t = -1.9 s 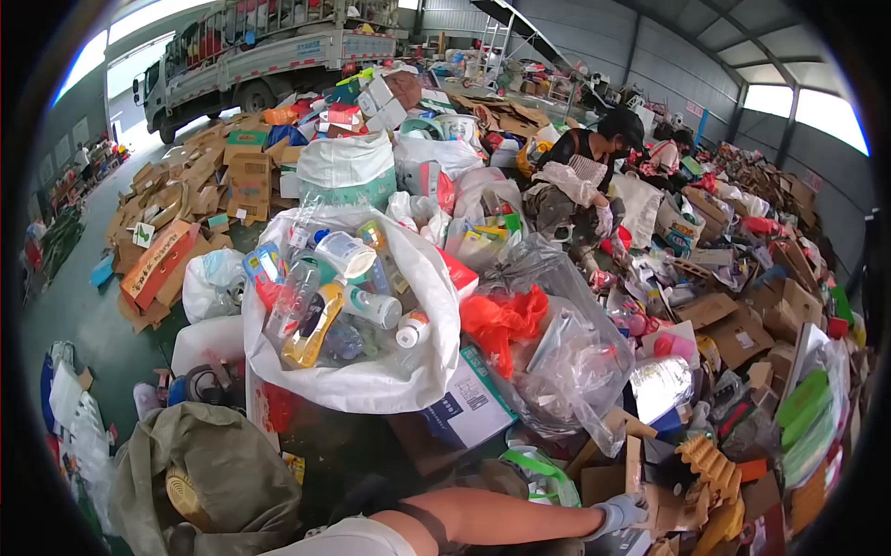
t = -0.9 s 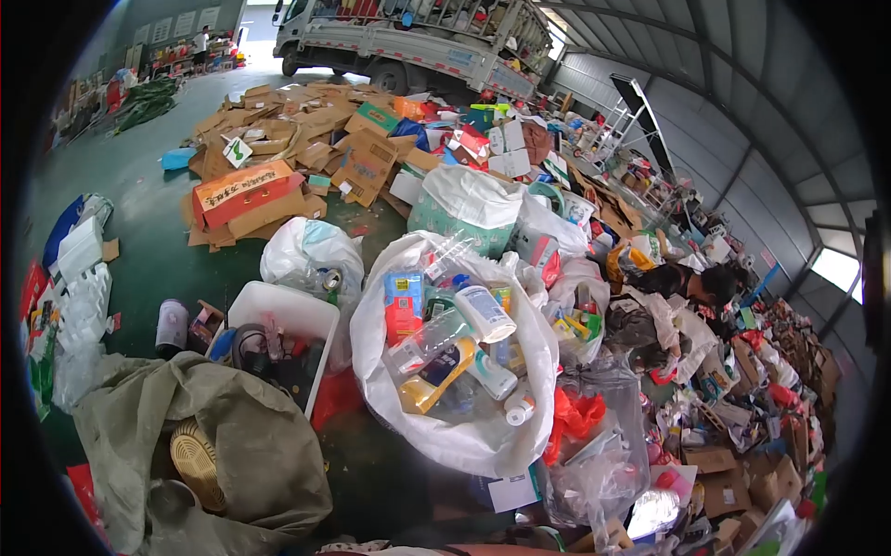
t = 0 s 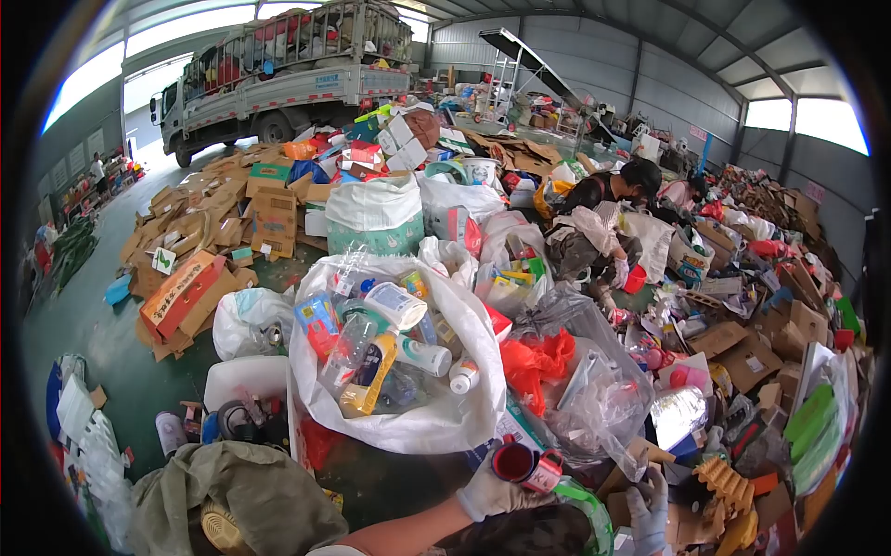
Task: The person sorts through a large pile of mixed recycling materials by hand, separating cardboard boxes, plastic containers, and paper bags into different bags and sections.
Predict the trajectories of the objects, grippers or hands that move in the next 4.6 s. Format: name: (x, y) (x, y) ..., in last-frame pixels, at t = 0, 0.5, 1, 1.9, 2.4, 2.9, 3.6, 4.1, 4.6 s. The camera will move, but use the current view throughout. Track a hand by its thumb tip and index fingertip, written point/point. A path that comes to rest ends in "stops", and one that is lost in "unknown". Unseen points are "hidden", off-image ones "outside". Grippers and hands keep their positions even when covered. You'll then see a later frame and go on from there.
flattened brown printed cardboard box: (674, 525) (674, 525) (674, 525) (711, 490) (707, 481) (668, 420) (665, 451) (668, 450) (675, 438)
plain folded brown cardboard: hidden hidden hidden (654, 510) (654, 510) (654, 510) (654, 510) (674, 520) (724, 536)
green and white flattened carton: hidden hidden (638, 554) (638, 554) (638, 554) outside outside stops

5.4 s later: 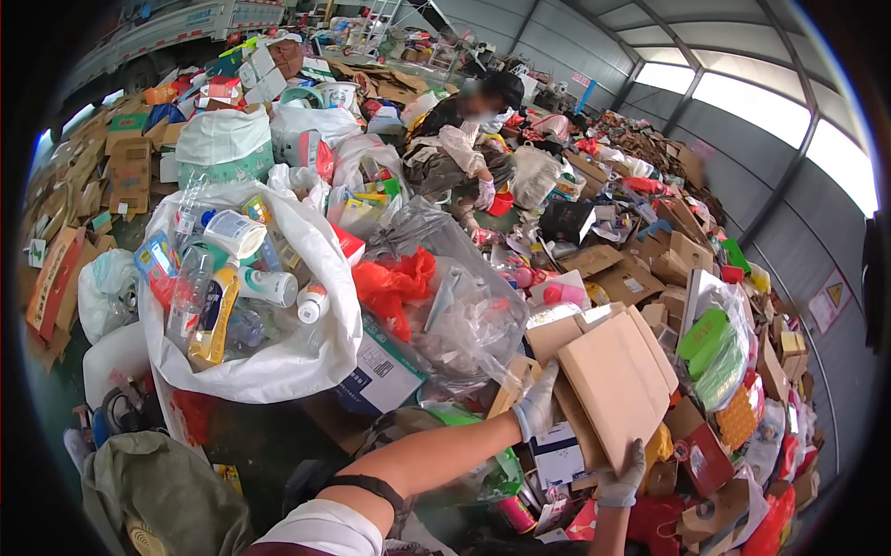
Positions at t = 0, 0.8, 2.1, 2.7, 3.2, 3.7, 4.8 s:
flattened brown printed cardboard box: (564, 354) (513, 400) hidden hidden hidden hidden hidden
plain folded brown cardboard: (621, 385) (558, 352) hidden hidden hidden hidden hidden
plain tan cardboard sheet: hidden hidden (616, 464) (694, 434) (650, 428) hidden hidden
green and white flattened carton: (572, 547) (572, 547) (572, 547) (572, 547) (572, 547) (572, 547) (622, 523)
left hand: (558, 358)/(583, 366) (520, 339)/(527, 332) (571, 383)/(576, 401) (594, 407)/(592, 417) (604, 411)/(618, 403) (137, 153)/(155, 151) (589, 469)/(578, 462)
right hand: (639, 444)/(632, 434) (641, 431)/(636, 415) (587, 471)/(586, 474) (715, 469)/(714, 467) (692, 486)/(685, 481) (594, 532)/(587, 532) outside

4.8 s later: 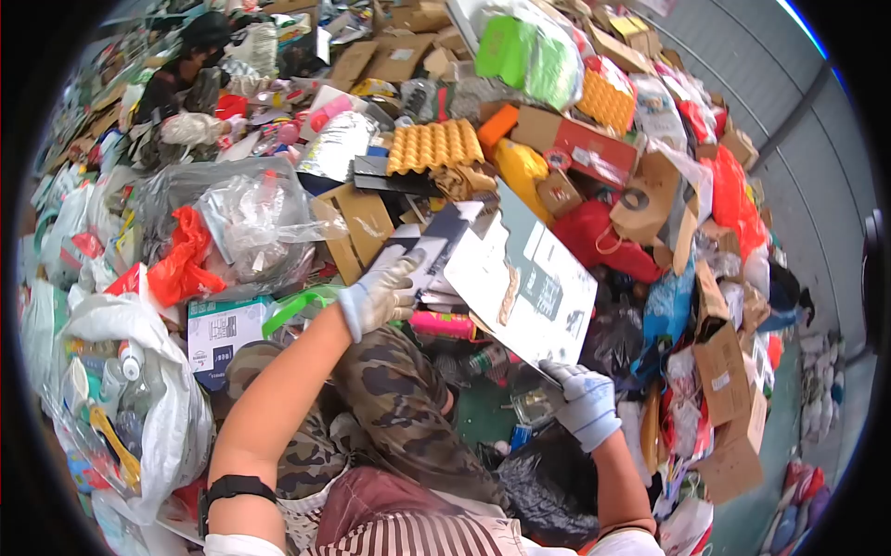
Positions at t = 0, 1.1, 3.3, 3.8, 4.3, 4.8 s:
green and white flattened carton: (523, 281) (341, 208) hidden hidden hidden hidden
left hand: (416, 257)/(413, 254) (272, 235)/(299, 222) (178, 371)/(164, 320) (190, 458)/(183, 421) (260, 316)/(267, 294) (290, 246)/(295, 240)
right hand: (551, 385)/(547, 366) (466, 311)/(444, 276) (179, 550)/(154, 525) unknown

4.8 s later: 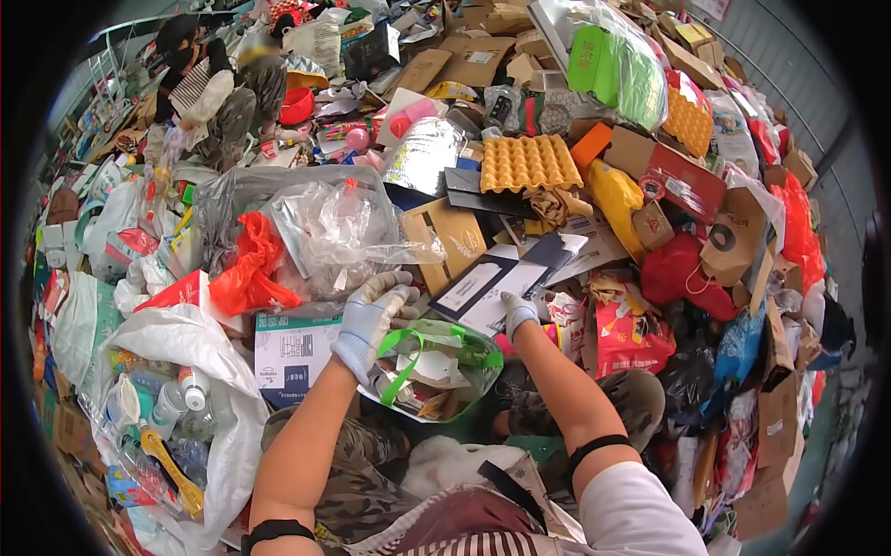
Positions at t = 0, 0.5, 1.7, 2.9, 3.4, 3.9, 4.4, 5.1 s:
navy and white flattened carton: (504, 282) (539, 200) (465, 205) (112, 189) hidden hidden hidden hidden
white flattened carton with toast picture: (588, 246) (588, 246) (588, 246) (588, 246) (588, 246) (588, 246) (579, 205) (651, 294)
left hand: (402, 290)/(405, 280) (392, 263)/(407, 265) (390, 271)/(387, 263) (57, 277)/(64, 253) (326, 257)/(347, 261) (407, 272)/(424, 276) (445, 265)/(457, 268) (497, 307)/(529, 309)
right hand: (500, 292)/(514, 298) (590, 234)/(574, 226) (550, 221)/(539, 213) (620, 264)/(604, 268) (563, 271)/(557, 268) (570, 284)/(569, 288) (616, 230)/(612, 233) (757, 361)/(752, 346)

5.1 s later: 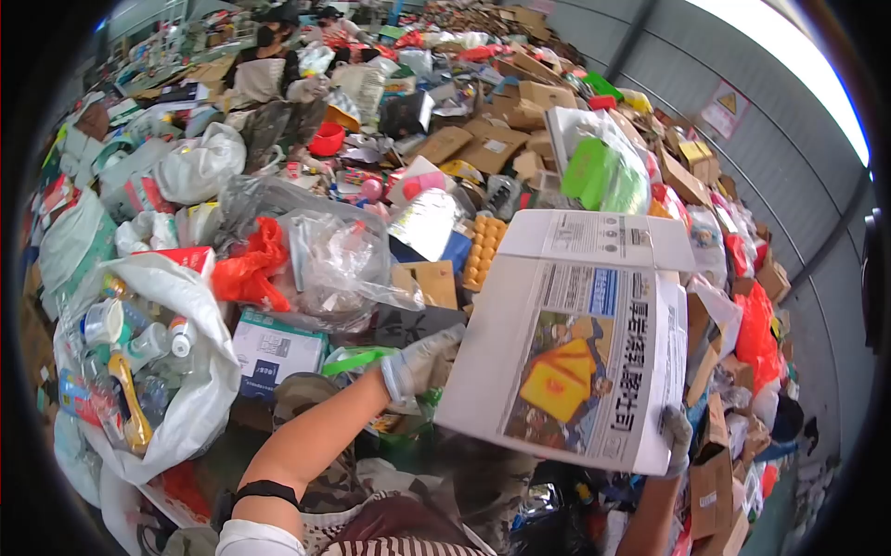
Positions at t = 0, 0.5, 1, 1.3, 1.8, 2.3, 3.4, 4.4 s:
flat gold box: (425, 286) (425, 286) (425, 286) (425, 286) (425, 286) (422, 298) (506, 249) (429, 306)

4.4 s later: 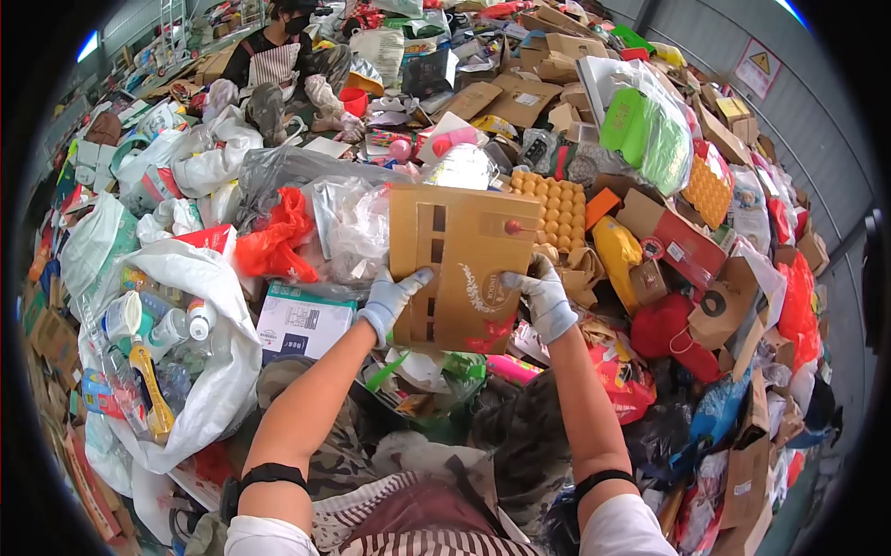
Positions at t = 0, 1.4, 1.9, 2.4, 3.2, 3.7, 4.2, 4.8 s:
flat gold box: (459, 268) (439, 349) (442, 357) (459, 327) (342, 441) hidden hidden hidden
left hand: (428, 273)/(406, 250) (429, 307)/(404, 284) (390, 359)/(374, 331) (382, 366)/(383, 340) (336, 419)/(347, 403) (228, 143)/(273, 141) (424, 284)/(439, 298) (404, 259)/(415, 272)
right hand: (507, 277)/(519, 261) (428, 339)/(428, 314) (444, 338)/(447, 298) (536, 292)/(514, 255) (506, 306)/(497, 305) (595, 391)/(591, 393) (530, 315)/(542, 294) (562, 274)/(571, 255)

